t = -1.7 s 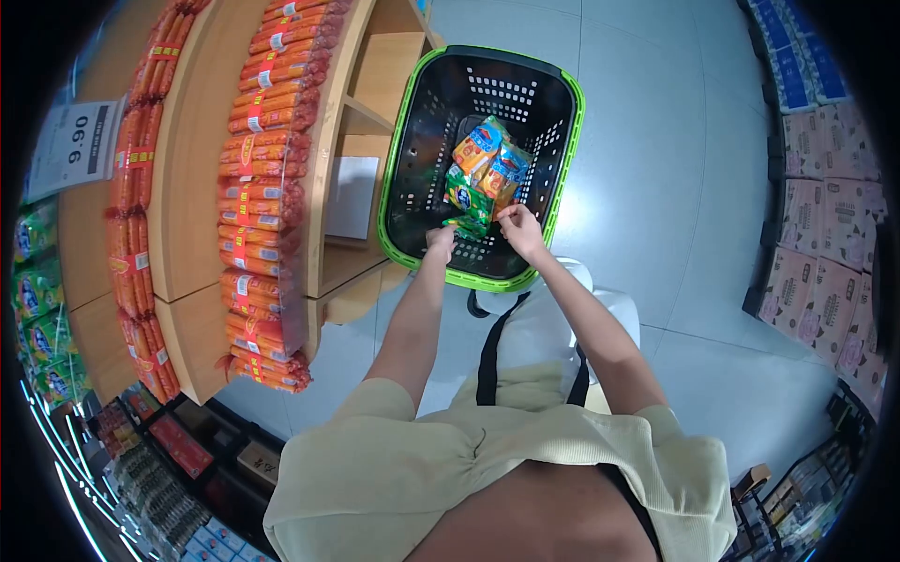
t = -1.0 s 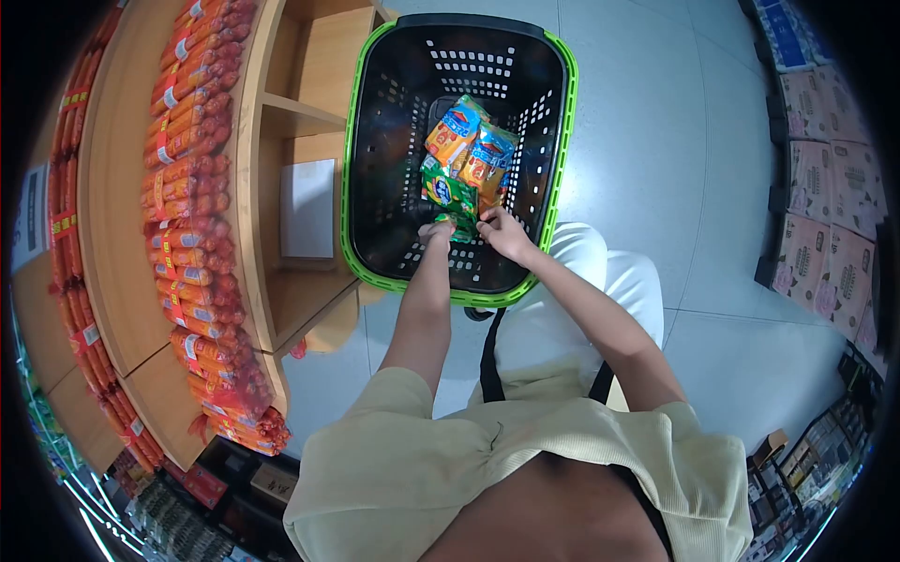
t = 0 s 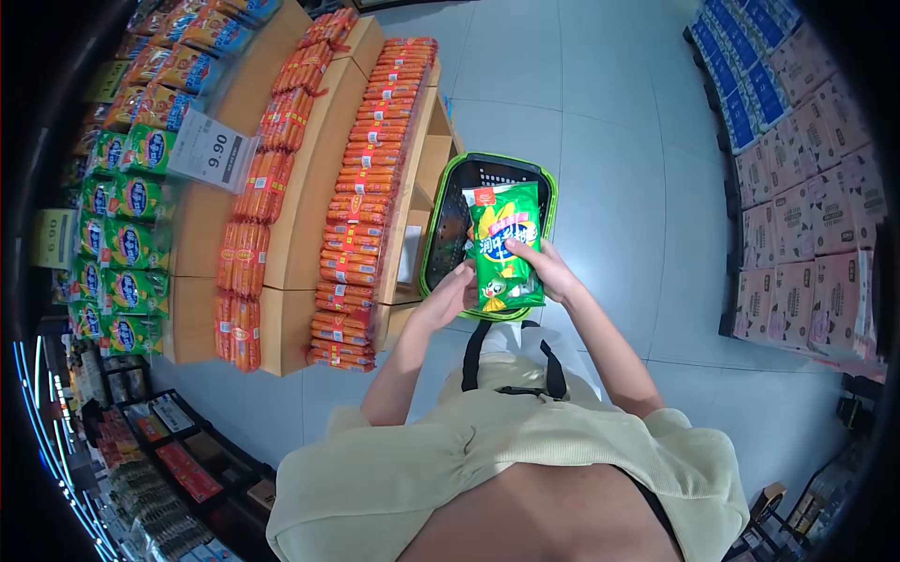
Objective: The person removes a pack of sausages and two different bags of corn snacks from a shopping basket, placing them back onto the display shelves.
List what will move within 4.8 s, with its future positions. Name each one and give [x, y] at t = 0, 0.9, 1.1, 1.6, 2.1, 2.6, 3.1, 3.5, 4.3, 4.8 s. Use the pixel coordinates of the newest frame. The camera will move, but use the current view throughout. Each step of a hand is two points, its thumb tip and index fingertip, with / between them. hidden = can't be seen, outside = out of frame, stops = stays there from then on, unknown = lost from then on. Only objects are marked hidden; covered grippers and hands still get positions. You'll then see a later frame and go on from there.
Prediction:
green corn-print snack bag: [505, 246] [267, 484] [218, 465] [145, 359] [97, 228] [123, 213] [121, 211] [119, 213] [116, 231] hidden
left hand: [471, 268]/[487, 264] [343, 424]/[300, 399] [290, 425]/[259, 400] [183, 338]/[170, 322] [119, 232]/[111, 232] [146, 218]/[146, 227] [142, 215]/[153, 226] [146, 217]/[151, 227] [219, 321]/[215, 320] [352, 379]/[350, 375]
right hand: [508, 242]/[499, 241] [308, 445]/[287, 416] [258, 433]/[242, 410] [208, 329]/[197, 303] [127, 216]/[129, 196] [151, 200]/[142, 175] [150, 200]/[132, 186] [150, 209]/[139, 190] [445, 272]/[445, 273] [467, 336]/[465, 338]

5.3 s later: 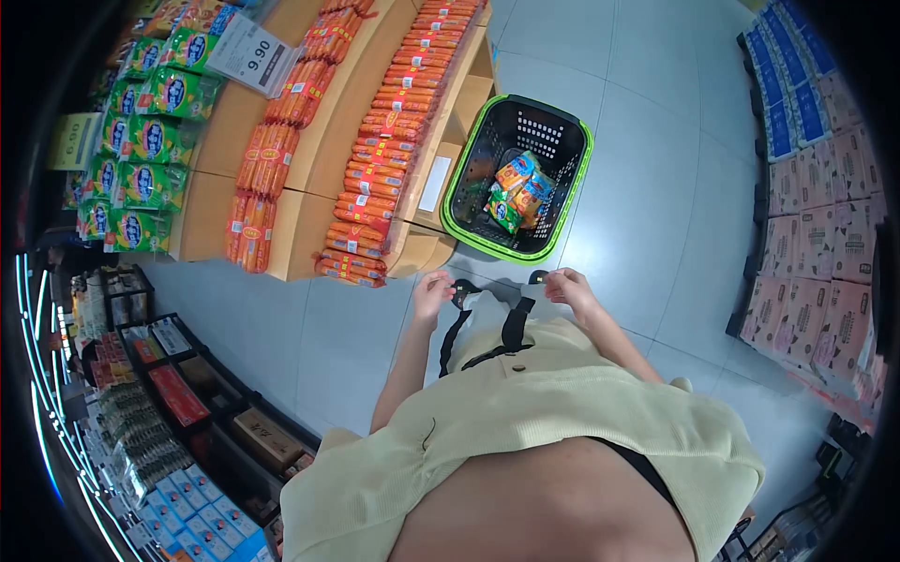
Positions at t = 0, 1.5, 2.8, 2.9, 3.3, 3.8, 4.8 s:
left hand: [444, 278]/[446, 274] [501, 265]/[500, 268] [536, 219]/[538, 223] [540, 225]/[543, 230] [565, 225]/[563, 232] [574, 211]/[572, 217] [568, 186]/[568, 195]
right hand: [551, 274]/[547, 279] [601, 233]/[601, 234] [593, 169]/[593, 171] [596, 166]/[595, 166] [633, 163]/[630, 165] [620, 148]/[620, 150] [611, 147]/[610, 149]

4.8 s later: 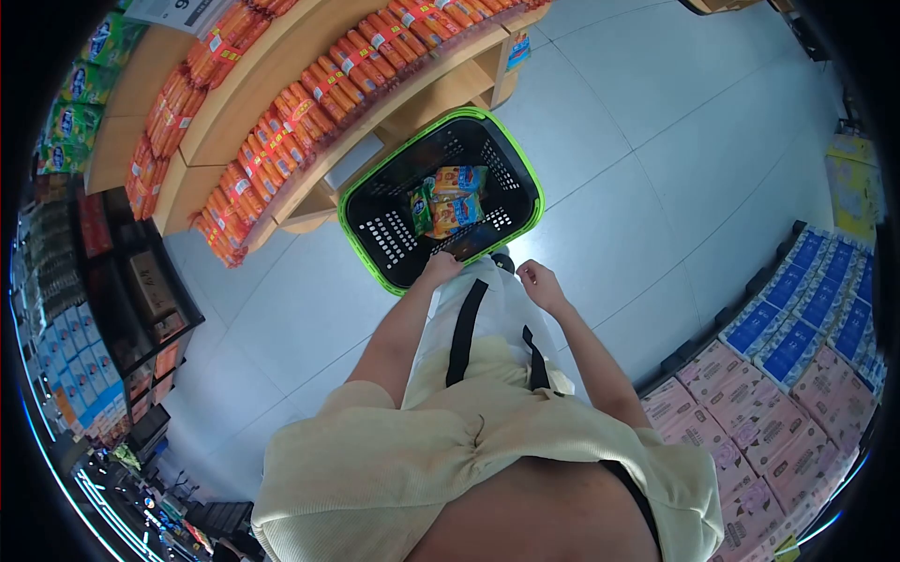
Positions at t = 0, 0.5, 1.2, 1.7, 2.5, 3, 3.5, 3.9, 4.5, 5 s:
orange and blue lion-print bag: [456, 212] [456, 212] [456, 208] [452, 222] [530, 387] [471, 397] [497, 322] [726, 257] [661, 56] outside
left hand: [458, 264]/[455, 269] [451, 229]/[453, 232] [459, 209]/[461, 214] [441, 229]/[444, 224] [523, 403]/[528, 363] [458, 436]/[454, 392] [493, 348]/[497, 276] [753, 286]/[747, 231] [700, 42]/[668, 20] outside
right hand: [522, 273]/[521, 271] [488, 216]/[494, 211] [489, 211]/[501, 209] [490, 196]/[492, 202] [534, 411]/[539, 385] [472, 424]/[476, 389] [506, 363]/[523, 307] [731, 286]/[737, 251] [691, 68]/[670, 39] outside

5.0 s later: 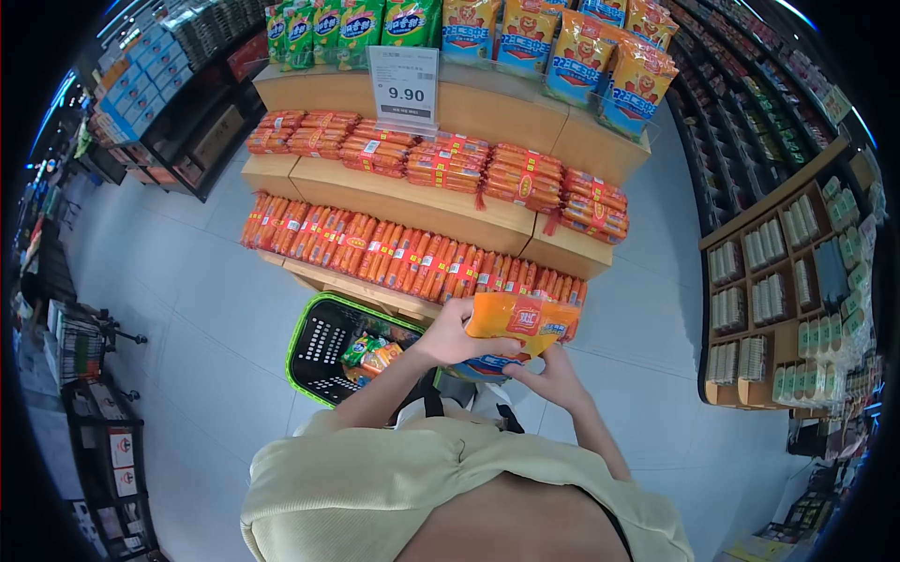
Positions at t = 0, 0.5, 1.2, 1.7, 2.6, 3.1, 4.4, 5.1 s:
orange and blue lion-print bag: [513, 333] [556, 187] [585, 51] [583, 65] stops
left hand: [515, 350]/[516, 319] [584, 199]/[583, 152] [568, 50]/[562, 26] [569, 69]/[556, 55] [562, 46]/[548, 31] [449, 256]/[450, 252] [335, 530]/[337, 530] [306, 449]/[307, 450]
right hand: [508, 370]/[514, 340] [579, 220]/[584, 193] [595, 62]/[617, 48] [596, 74]/[612, 48] [584, 134]/[590, 112] [605, 292]/[605, 288] [358, 510]/[356, 506] [358, 424]/[360, 419]

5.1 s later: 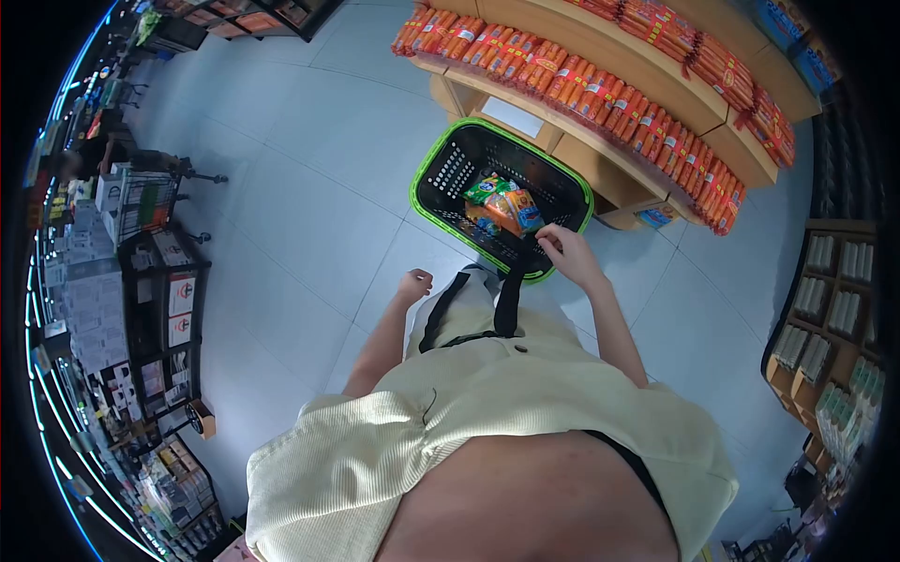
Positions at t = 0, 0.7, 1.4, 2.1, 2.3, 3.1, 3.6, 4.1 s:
left hand: [432, 276]/[432, 278] [408, 223]/[408, 228] [457, 247]/[453, 248] [474, 228]/[470, 230] [461, 224]/[457, 228] [469, 226]/[463, 227] [492, 238]/[489, 239] [517, 230]/[511, 230]
right hand: [543, 243]/[543, 239] [482, 270]/[485, 268] [531, 290]/[531, 288] [520, 283]/[521, 282] [513, 270]/[513, 269] [517, 246]/[517, 247] [526, 257]/[527, 259] [524, 233]/[537, 230]

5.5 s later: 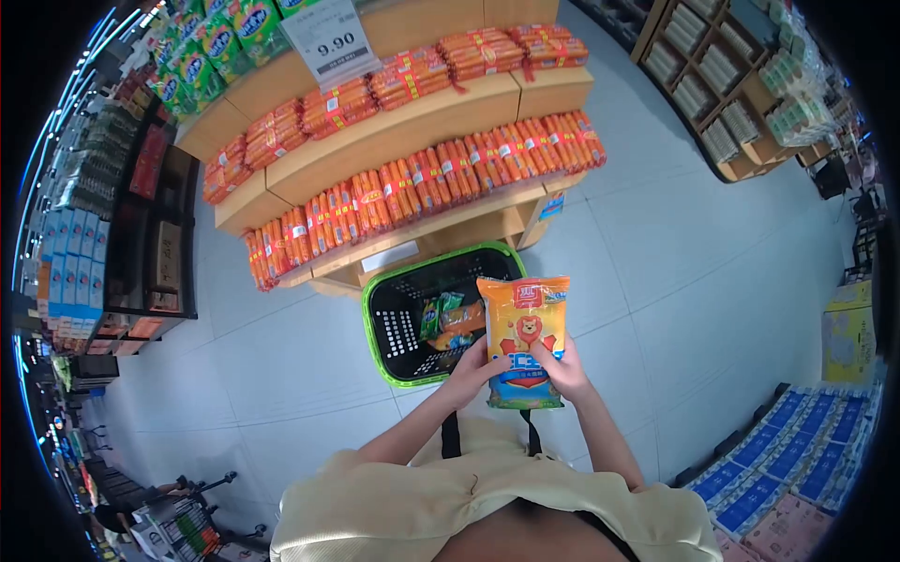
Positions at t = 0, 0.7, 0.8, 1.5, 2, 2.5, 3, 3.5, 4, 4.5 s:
orange and blue lion-print bag: [526, 341] [694, 383] [698, 354] [697, 126] [565, 2] outside outside outside outside outside
left hand: [510, 363]/[509, 337] [705, 421]/[709, 374] [710, 394]/[719, 342] [706, 144]/[679, 80] [588, 26]/[552, 3] outside outside outside outside outside
right hand: [528, 351]/[531, 322] [678, 425]/[710, 368] [679, 389]/[705, 333] [691, 153]/[684, 113] [621, 11]/outside outside outside outside outside outside

